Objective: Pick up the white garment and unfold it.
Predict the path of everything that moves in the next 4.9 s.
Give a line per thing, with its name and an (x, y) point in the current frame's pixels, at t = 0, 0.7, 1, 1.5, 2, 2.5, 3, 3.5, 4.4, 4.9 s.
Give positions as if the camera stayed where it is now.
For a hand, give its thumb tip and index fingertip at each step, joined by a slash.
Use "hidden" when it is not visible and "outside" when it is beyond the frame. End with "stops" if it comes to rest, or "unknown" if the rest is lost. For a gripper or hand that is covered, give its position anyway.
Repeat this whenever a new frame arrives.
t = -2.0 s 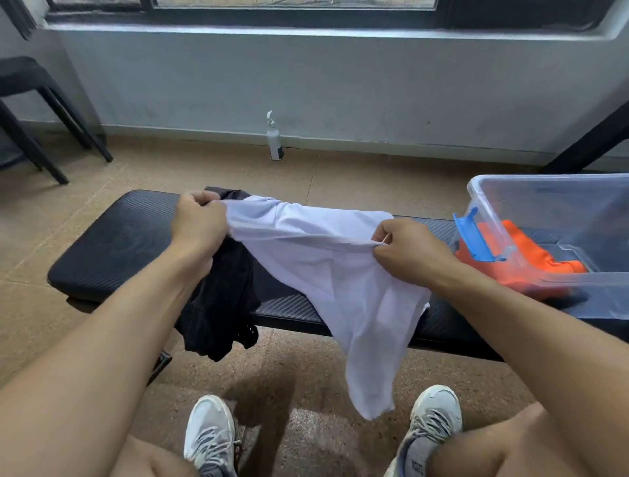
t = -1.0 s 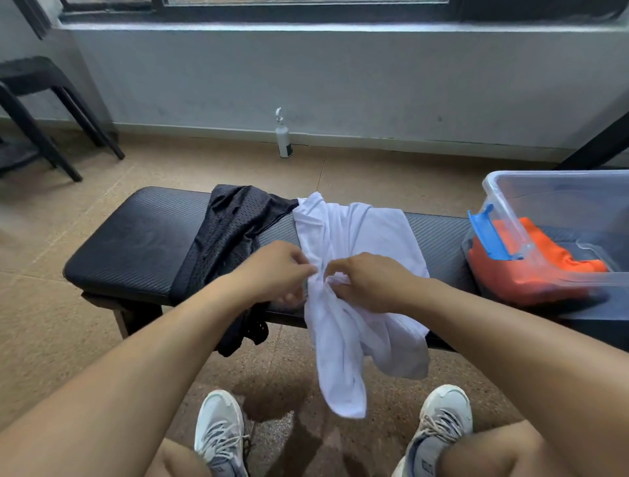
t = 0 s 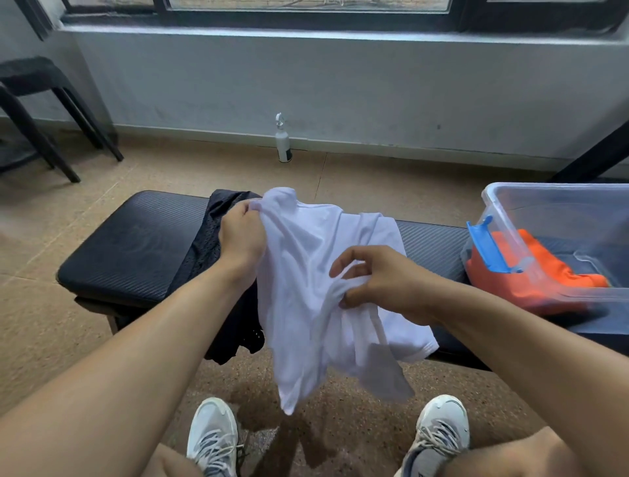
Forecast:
white garment: (324, 290) (337, 302) (339, 306) (338, 308) (341, 314) (342, 306) (327, 279) (287, 343) (293, 299) (303, 277)
left hand: (257, 211)/(273, 206) (303, 200)/(312, 192) (318, 213)/(327, 209) (328, 233)/(323, 218) (335, 241)/(321, 231) (337, 276)/(332, 265) (238, 277)/(236, 265) (180, 297)/(181, 291) (216, 200)/(208, 181) (213, 189)/(219, 177)
right hand: (346, 305)/(332, 281) (334, 257)/(321, 238) (331, 244)/(339, 229) (330, 270)/(334, 220) (320, 284)/(340, 247) (348, 201)/(346, 207) (372, 204)/(366, 200) (308, 288)/(286, 271) (375, 269)/(364, 245) (387, 199)/(384, 199)

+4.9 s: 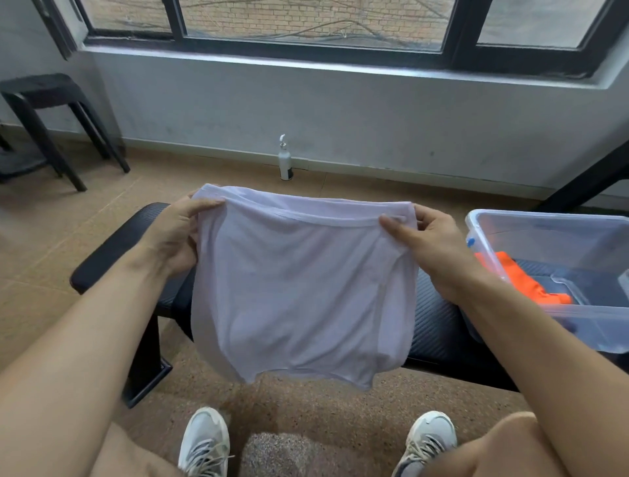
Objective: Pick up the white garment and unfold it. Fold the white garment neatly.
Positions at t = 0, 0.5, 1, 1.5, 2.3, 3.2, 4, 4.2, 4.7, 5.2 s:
white garment: (305, 285) (320, 292) (321, 294) (331, 308) (325, 306) (324, 304) (310, 328) (311, 327) (320, 315) (328, 310)
left hand: (227, 203)/(234, 193) (228, 189)/(227, 180) (233, 203)/(219, 179) (251, 256)/(252, 250) (218, 237)/(224, 232) (241, 204)/(239, 214) (304, 234)/(300, 237) (312, 236)/(315, 240) (299, 250)/(303, 210) (313, 244)/(296, 248)
right hand: (381, 219)/(379, 218) (394, 210)/(404, 226) (389, 215)/(399, 228) (393, 226)/(404, 237) (387, 225)/(393, 233) (381, 231)/(385, 240) (318, 243)/(320, 245) (307, 254)/(311, 244) (326, 244)/(324, 244) (358, 229)/(351, 232)

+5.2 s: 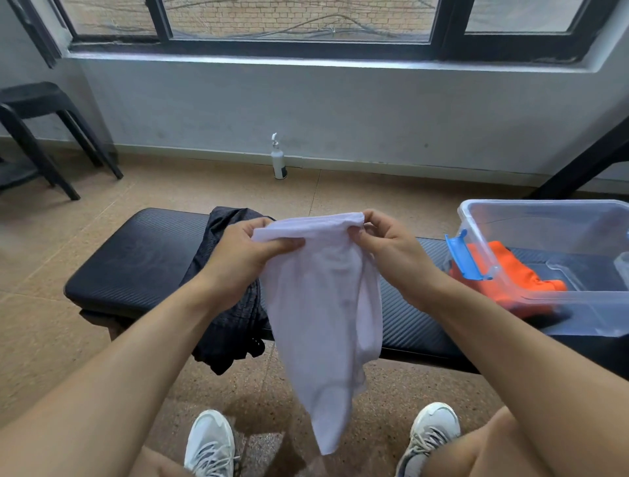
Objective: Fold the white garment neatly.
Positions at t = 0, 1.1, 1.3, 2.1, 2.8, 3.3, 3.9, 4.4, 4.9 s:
white garment: (322, 310) (306, 300) (316, 326) (268, 301) (305, 278) (290, 294) (292, 296) (319, 310) (304, 315)
left hand: (303, 244)/(288, 248) (299, 262)/(291, 238) (327, 278)/(306, 248) (198, 181)/(191, 203) (192, 212)/(191, 227) (191, 212)/(184, 224) (190, 213)/(185, 221) (270, 215)/(265, 221) (316, 234)/(313, 239)
right hand: (349, 227)/(342, 230) (339, 233)/(325, 238) (316, 255)/(319, 251) (325, 326)/(313, 319) (361, 261)/(358, 244) (357, 307)/(378, 302) (355, 286)/(372, 299) (332, 265)/(332, 279) (320, 257)/(329, 232)

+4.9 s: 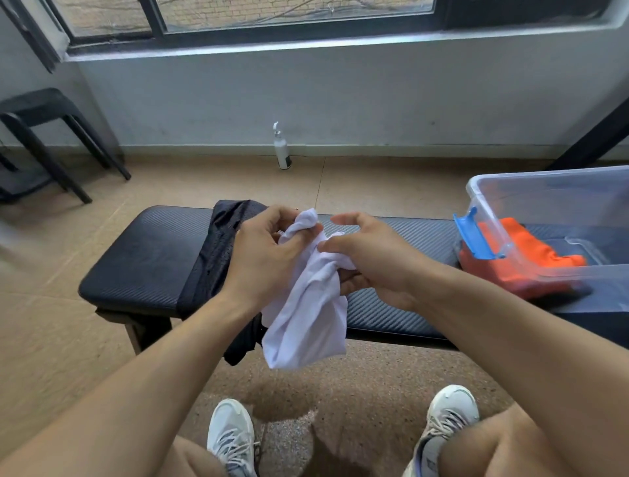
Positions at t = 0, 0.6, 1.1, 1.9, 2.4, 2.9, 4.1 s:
white garment: (308, 305) (326, 293) (317, 292) (333, 285) (335, 274) (329, 259) (332, 269)
left hand: (315, 222)/(312, 227) (355, 259)/(339, 223) (314, 244)/(325, 184) (290, 229)/(294, 226) (310, 255)/(311, 241) (299, 220)/(310, 223) (301, 299)/(283, 307)
right hand: (320, 245)/(329, 219) (333, 233)/(340, 215) (331, 284)/(325, 232) (360, 239)/(356, 231) (360, 223)/(356, 215) (349, 218)/(346, 216) (359, 331)/(361, 305)

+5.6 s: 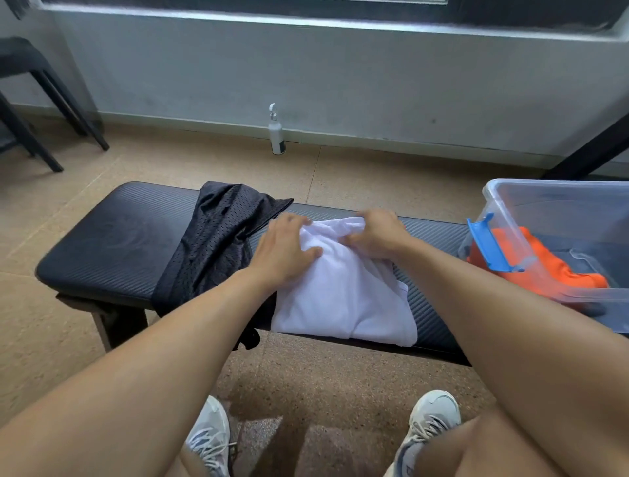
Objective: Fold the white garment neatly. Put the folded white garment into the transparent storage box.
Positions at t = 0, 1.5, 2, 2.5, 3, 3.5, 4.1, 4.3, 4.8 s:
white garment: (342, 288) (349, 271) (351, 273) (329, 291) (341, 301) (355, 262) (430, 218) (578, 162) (603, 250)
left hand: (320, 246)/(308, 219) (326, 282)/(329, 244) (330, 260)/(319, 251) (312, 270)/(316, 271) (324, 295)/(323, 280) (340, 285)/(339, 275) (424, 188)/(388, 183) (503, 183)/(463, 164) (585, 260)/(525, 194)
right hand: (337, 238)/(353, 222) (365, 280)/(392, 242) (379, 258)/(377, 230) (333, 280)/(316, 241) (349, 307)/(349, 263) (367, 256)/(372, 208) (418, 215)/(440, 177) (559, 165)/(595, 118) (613, 233)/(618, 238)

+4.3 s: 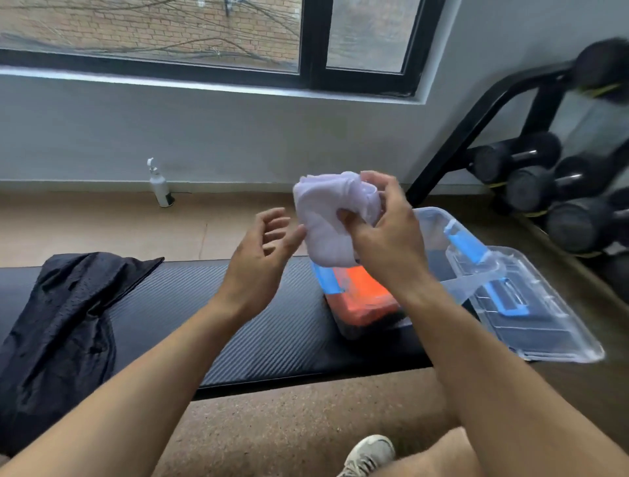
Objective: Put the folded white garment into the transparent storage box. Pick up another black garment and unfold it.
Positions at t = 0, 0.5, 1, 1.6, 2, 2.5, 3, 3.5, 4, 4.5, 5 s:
white garment: (332, 216) (413, 261) (413, 275) (403, 276) (393, 276) stops
black mesh garment: (64, 329) (64, 329) (64, 329) (64, 329) (84, 351) (106, 379) (176, 384) (191, 376) (153, 354) (167, 303) (203, 350)
left hand: (310, 230)/(292, 215) (383, 276)/(353, 229) (378, 276)/(353, 232) (303, 263)/(279, 224) (105, 321)/(68, 294) (179, 340)/(152, 351) (198, 302)/(180, 334) (176, 332)/(155, 351) (103, 250)/(120, 257) (95, 212)/(79, 201) (129, 298)/(117, 286)
right hand: (347, 212)/(361, 178) (420, 248)/(428, 250) (423, 276)/(418, 258) (337, 216)/(341, 180) (163, 310)/(148, 294) (182, 296)/(203, 284) (207, 310)/(195, 313) (192, 300)/(184, 289) (220, 282)/(224, 282) (245, 198)/(245, 185) (259, 311)/(254, 277)

